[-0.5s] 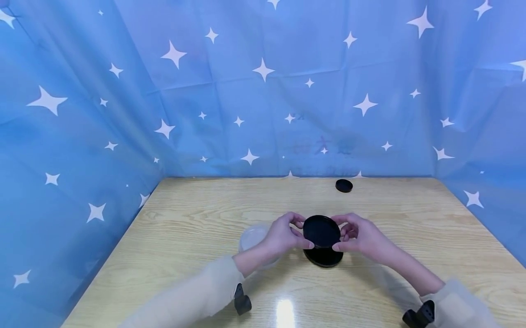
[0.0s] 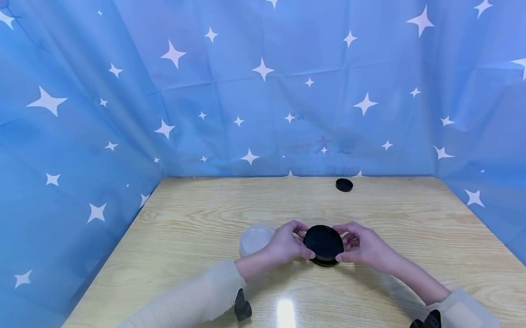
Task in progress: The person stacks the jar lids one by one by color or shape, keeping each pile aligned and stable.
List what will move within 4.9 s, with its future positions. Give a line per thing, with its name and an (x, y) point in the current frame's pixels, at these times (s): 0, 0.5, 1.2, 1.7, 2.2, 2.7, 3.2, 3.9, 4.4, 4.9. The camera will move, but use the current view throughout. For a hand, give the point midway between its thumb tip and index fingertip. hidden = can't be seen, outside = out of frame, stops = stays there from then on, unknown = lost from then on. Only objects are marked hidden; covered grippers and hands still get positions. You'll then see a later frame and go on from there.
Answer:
left hand: (319, 244) (318, 247) (318, 248) (319, 238) (331, 202) (337, 189) (336, 191) (335, 186) (337, 187) (337, 191)
right hand: (341, 243) (338, 246) (339, 248) (341, 239) (349, 202) (358, 183) (361, 185) (357, 184) (353, 185) (347, 188)

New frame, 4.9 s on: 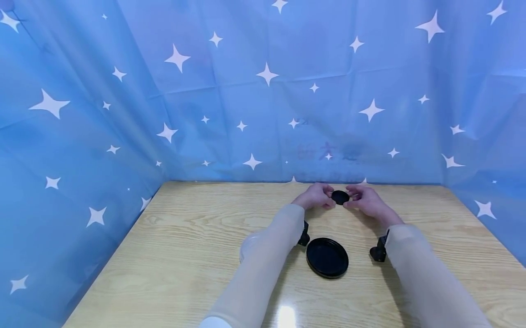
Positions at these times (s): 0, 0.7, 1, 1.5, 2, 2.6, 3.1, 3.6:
small black jar lid: (340, 197) (341, 199) (342, 197) (342, 204) (334, 227) (323, 251) (320, 255) (321, 258)
left hand: (342, 198) (343, 198) (344, 196) (344, 203) (336, 227) (325, 250) (322, 254) (323, 257)
right hand: (352, 195) (351, 199) (352, 197) (354, 204) (348, 227) (335, 248) (332, 254) (331, 257)

